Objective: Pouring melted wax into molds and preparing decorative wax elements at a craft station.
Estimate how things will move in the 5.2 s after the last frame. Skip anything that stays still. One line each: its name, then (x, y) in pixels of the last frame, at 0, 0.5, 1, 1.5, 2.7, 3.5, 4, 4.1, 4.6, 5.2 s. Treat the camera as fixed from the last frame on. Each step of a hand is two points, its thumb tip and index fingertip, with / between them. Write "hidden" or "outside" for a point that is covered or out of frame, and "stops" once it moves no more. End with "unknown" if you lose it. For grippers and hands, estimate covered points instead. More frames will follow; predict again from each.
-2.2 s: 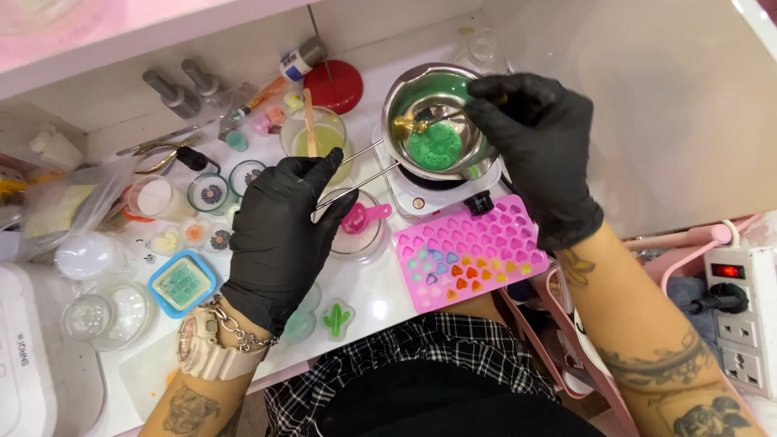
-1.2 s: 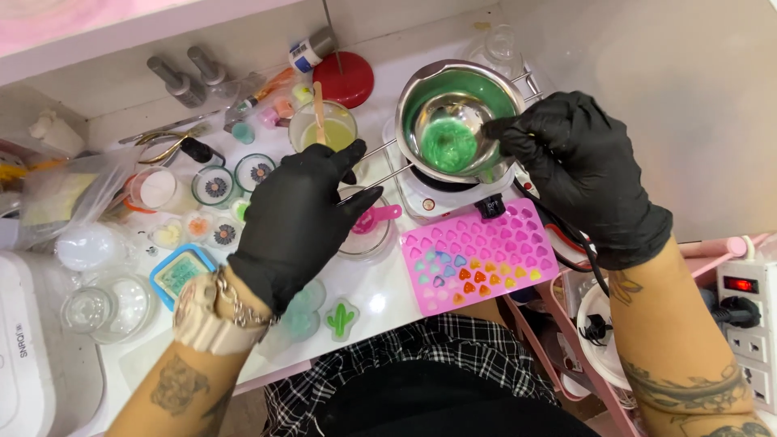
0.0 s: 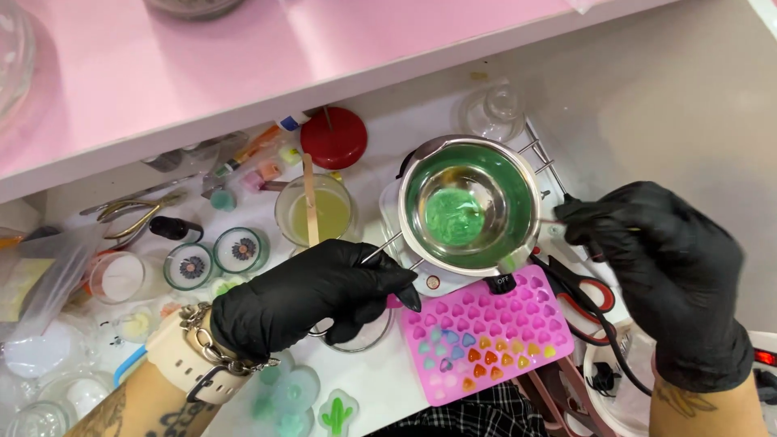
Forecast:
steel melting pot with wire handle: (469, 204) (466, 201) (470, 202) (478, 196) (475, 202) (460, 189) (478, 199) (476, 199) (306, 382) outside
long gold stirring spoon: (549, 220) (495, 230) (496, 218) (496, 218) (496, 218) (482, 213) (501, 209) (502, 206) (388, 331) (295, 348)
left hand: (405, 272)/(411, 307) (403, 266)/(389, 304) (402, 267)/(392, 301) (412, 263)/(398, 292) (403, 267)/(400, 296) (385, 253)/(381, 283) (409, 262)/(404, 292) (406, 269)/(397, 304) outside outside
right hand: (597, 232)/(595, 222) (572, 250)/(576, 212) (485, 287)/(506, 287) (493, 289)/(515, 284) (488, 291)/(513, 285) (739, 356)/outside (773, 383)/outside (731, 400)/(771, 376) (451, 385)/(472, 352) outside/(259, 427)

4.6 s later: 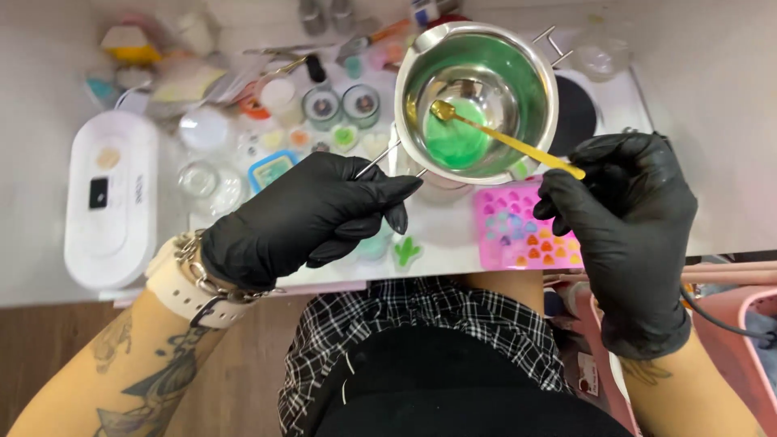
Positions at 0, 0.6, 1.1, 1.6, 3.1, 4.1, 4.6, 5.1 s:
steel melting pot with wire handle: (476, 103) (370, 189) (349, 189) (356, 188) (370, 195) stops
long gold stirring spoon: (509, 141) (414, 164) (445, 190) (438, 192) (448, 198) (454, 197) (455, 196) (460, 194)
left hand: (405, 180)/(391, 228) (322, 271)/(318, 305) (310, 275)/(306, 302) (313, 271)/(304, 293) (321, 275)/(305, 281) (317, 283)/(300, 290) (318, 283)/(302, 287) (316, 284)/(307, 281)
right hand: (554, 182)/(580, 156) (424, 175)/(414, 154) (466, 200)/(454, 191) (460, 203)/(451, 194) (463, 207)/(457, 195) stops

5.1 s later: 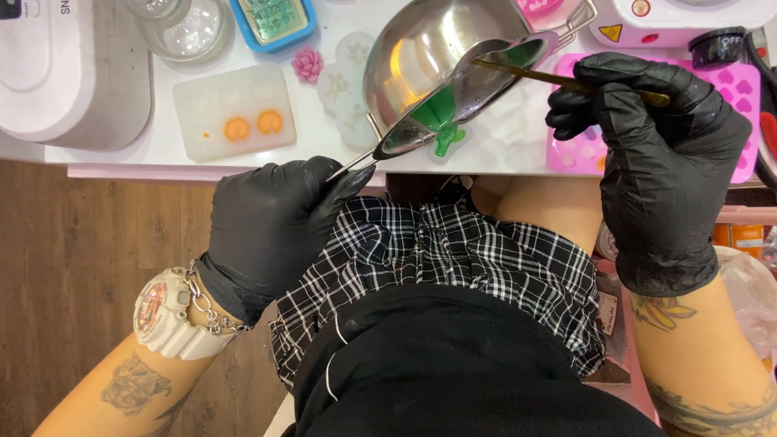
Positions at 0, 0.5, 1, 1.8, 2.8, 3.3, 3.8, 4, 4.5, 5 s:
steel melting pot with wire handle: (449, 69) (451, 68) (451, 70) (455, 64) (460, 64) (460, 63) (460, 65) (462, 67) (447, 62) (422, 46)
long gold stirring spoon: (566, 81) (572, 80) (567, 82) (587, 76) (590, 78) (588, 80) (594, 80) (601, 80) (573, 75) (575, 80)
left hand: (354, 185)/(340, 180) (349, 189)/(340, 178) (357, 181)/(335, 183) (357, 181)/(340, 172) (361, 174)/(345, 167) (366, 173)/(345, 169) (358, 181)/(346, 171) (359, 184)/(341, 176) (362, 164)/(337, 176) (358, 151)/(344, 180)
right hand: (609, 93)/(597, 81) (610, 90)/(601, 79) (608, 91)/(596, 80) (624, 87)/(614, 75) (630, 94)/(618, 82) (628, 95)/(617, 84) (632, 91)/(617, 83) (637, 93)/(622, 82) (635, 96)/(622, 85) (648, 99)/(633, 85)

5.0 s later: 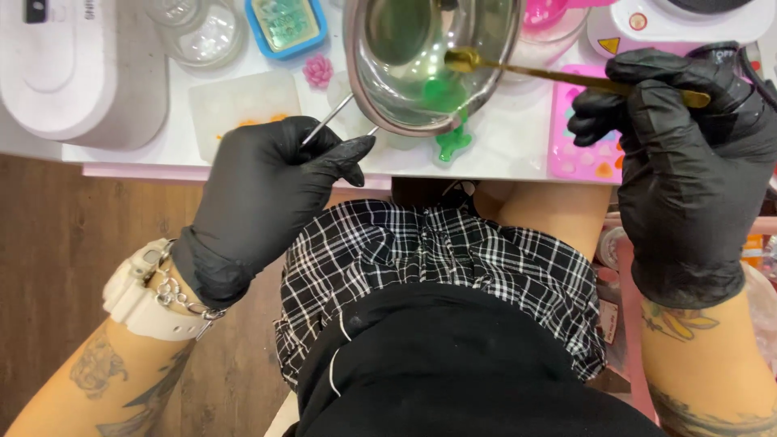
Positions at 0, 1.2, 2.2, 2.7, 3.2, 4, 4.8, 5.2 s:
steel melting pot with wire handle: (430, 46) (418, 35) (418, 30) (421, 29) (518, 11) outside outside outside
long gold stirring spoon: (579, 79) (596, 91) hidden hidden hidden outside outside outside
left hand: (366, 147)/(352, 176) (348, 146)/(340, 183) (345, 151)/(338, 186) (335, 150)/(337, 184) (394, 162)/(380, 194) (670, 37)/(600, 98) (656, 45)/(596, 83) (706, 29)/(634, 87)
right hand: (650, 97)/(636, 84) (669, 63)/(640, 78) unknown

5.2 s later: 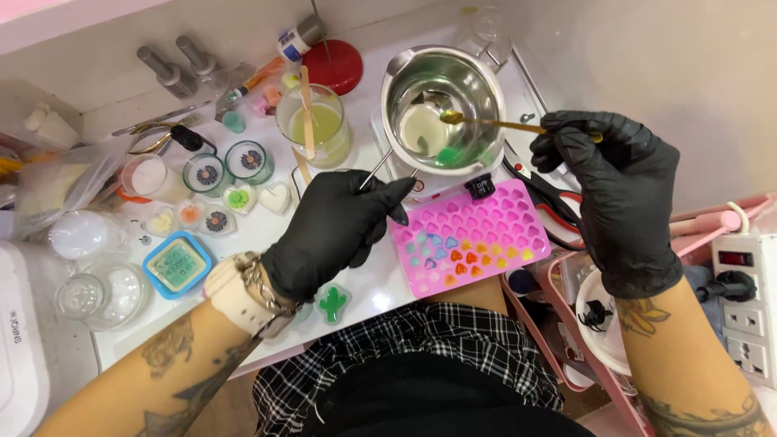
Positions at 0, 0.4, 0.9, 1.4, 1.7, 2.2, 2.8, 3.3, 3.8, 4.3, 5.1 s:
steel melting pot with wire handle: (443, 109) (439, 101) (425, 103) (415, 92) (410, 94) (409, 97) (413, 93) (430, 77) (438, 83) (436, 82) (419, 87)
long gold stirring spoon: (522, 126) (508, 131) (455, 117) stops
pink plastic measuring scoop: hidden hidden hidden (353, 193) (344, 201) (353, 214) (385, 200) (472, 103) (441, 95) (458, 75) (353, 215)
left hand: (408, 184)/(397, 221) (406, 168)/(384, 205) (377, 187)/(344, 194) (321, 186)/(321, 199) (314, 180)/(318, 188) (315, 181)/(319, 187) (316, 179)/(317, 190) (328, 179)/(327, 194) (330, 181)/(340, 186) (329, 184)/(341, 186) (319, 173)/(323, 183)
right hand: (564, 133)/(554, 123) (542, 128)/(537, 121) (558, 151)/(551, 129) (375, 192)/(380, 181) (367, 210)/(367, 198) (376, 205)/(375, 204) (428, 195)/(422, 194) (527, 99)/(522, 105) (488, 130)/(474, 111) (509, 105)/(509, 87) (383, 214)/(379, 203)

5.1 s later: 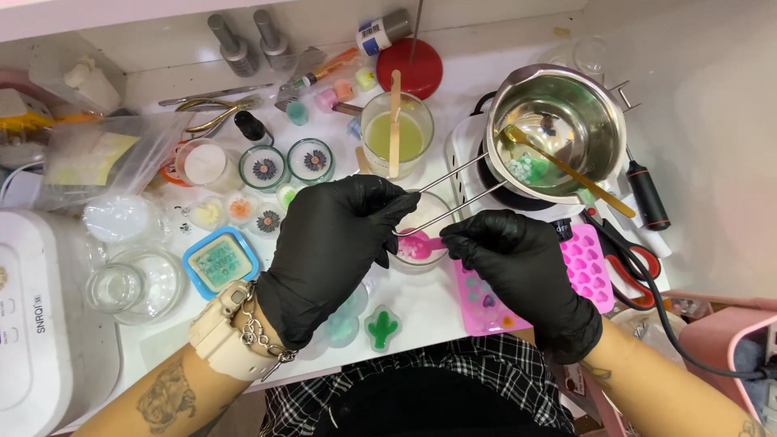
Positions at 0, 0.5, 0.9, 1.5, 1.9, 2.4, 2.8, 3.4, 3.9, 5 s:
steel melting pot with wire handle: (556, 134) (556, 126) (565, 126) (569, 123) (565, 130) (559, 127) (560, 116) (560, 133) (570, 142) (567, 138)
long gold stirring spoon: (571, 172) (571, 172) (571, 172) (571, 172) (571, 172) (571, 172) (653, 91) (724, 107) (671, 164) (696, 127)
pink plastic measuring scoop: (426, 245) (508, 244) (576, 158) (583, 157) (496, 251) (431, 236) (431, 236) (431, 236) hidden hidden
left hand: (413, 206)/(407, 211) (409, 208)/(409, 208) (410, 208)/(414, 206) (415, 206)/(416, 209) (407, 217)/(409, 212) (422, 222)/(413, 232) (464, 185)/(450, 230) (472, 207)/(459, 250) (479, 221)/(466, 264) (474, 210)/(474, 257)
right hand: (456, 248)/(451, 234) (559, 240)/(549, 237) (616, 194)/(625, 181) (619, 200)/(614, 175) (530, 287)/(540, 267) (631, 247)/(647, 229) (630, 139)/(639, 122) (680, 171)/(669, 145) (659, 212)/(654, 189) (652, 187)/(650, 160)

